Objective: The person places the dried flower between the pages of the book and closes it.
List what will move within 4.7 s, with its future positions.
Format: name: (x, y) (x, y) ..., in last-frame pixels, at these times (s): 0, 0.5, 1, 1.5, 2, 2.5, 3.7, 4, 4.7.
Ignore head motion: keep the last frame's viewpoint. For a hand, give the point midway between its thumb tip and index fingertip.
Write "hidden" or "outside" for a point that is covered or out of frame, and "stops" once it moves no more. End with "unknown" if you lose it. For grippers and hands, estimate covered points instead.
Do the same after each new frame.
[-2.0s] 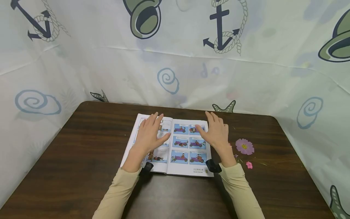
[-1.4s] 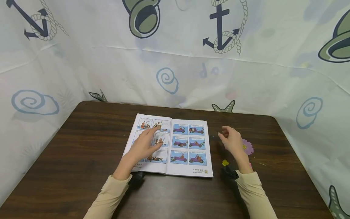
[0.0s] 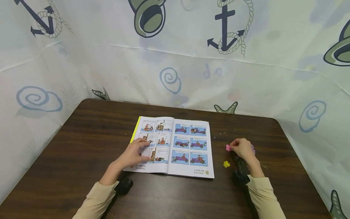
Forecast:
small pink dried flower: (228, 148) (226, 144) (215, 136) (197, 132) (183, 133) (180, 135) stops
right hand: (226, 148) (224, 143) (214, 134) (195, 131) (182, 132) (177, 134) (180, 134) (180, 135) (191, 129)

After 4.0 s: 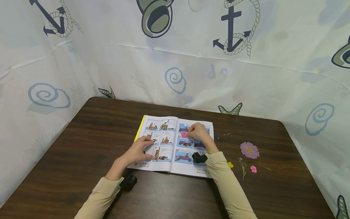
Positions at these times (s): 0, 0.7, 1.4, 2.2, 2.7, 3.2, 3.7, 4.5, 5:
left hand: (149, 150) (150, 149) (150, 150) (150, 149) (150, 149) (150, 149) (150, 149) (171, 154) (188, 163)
right hand: (184, 135) (195, 128) (219, 131) (243, 142) (250, 148) stops

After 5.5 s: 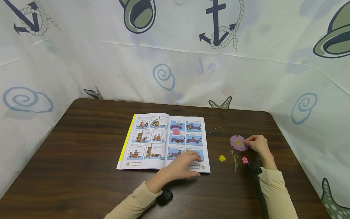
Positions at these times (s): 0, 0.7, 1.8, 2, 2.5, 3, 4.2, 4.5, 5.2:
large purple dried flower: (238, 143) (238, 143) (239, 143) (239, 143) (238, 142) (234, 138) (214, 130) (206, 128) (181, 130)
left hand: (196, 168) (198, 168) (197, 165) (195, 159) (187, 149) (172, 145) (131, 150) (126, 152) (125, 153)
right hand: (241, 143) (242, 143) (242, 143) (241, 142) (240, 139) (236, 136) (215, 128) (206, 126) (179, 127)

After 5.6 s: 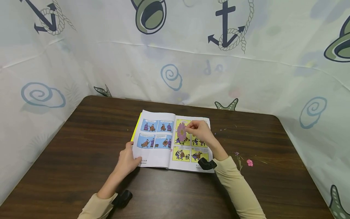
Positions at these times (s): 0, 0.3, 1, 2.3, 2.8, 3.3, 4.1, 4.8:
left hand: (132, 150) (132, 150) (133, 152) (139, 151) (156, 147) (175, 149) (203, 161) (209, 165)
right hand: (182, 130) (184, 132) (189, 134) (202, 131) (211, 133) (221, 138) (226, 151) (223, 156)

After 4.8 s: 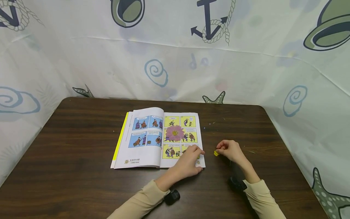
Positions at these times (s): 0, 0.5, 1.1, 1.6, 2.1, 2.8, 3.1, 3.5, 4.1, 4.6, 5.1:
small yellow dried flower: (216, 153) (216, 153) (216, 153) (216, 149) (214, 143) (203, 137) (195, 134) (186, 131) (178, 131) (176, 133) (177, 133)
left hand: (199, 161) (198, 161) (190, 153) (173, 146) (148, 144) (125, 150) (120, 154) (117, 156) (117, 158) (116, 160) (120, 160)
right hand: (213, 150) (212, 150) (213, 151) (214, 147) (211, 140) (200, 135) (192, 131) (184, 129) (174, 129) stops

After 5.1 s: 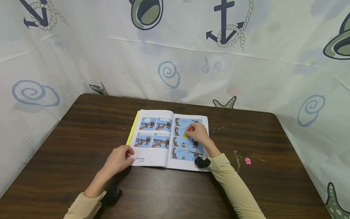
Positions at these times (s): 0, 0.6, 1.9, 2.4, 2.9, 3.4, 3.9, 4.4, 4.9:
left hand: (129, 157) (137, 153) (190, 157) (203, 165) (206, 166) (206, 166) (205, 165) (199, 156) (191, 150)
right hand: (182, 132) (187, 128) (223, 140) (231, 149) (234, 157) (235, 160) stops

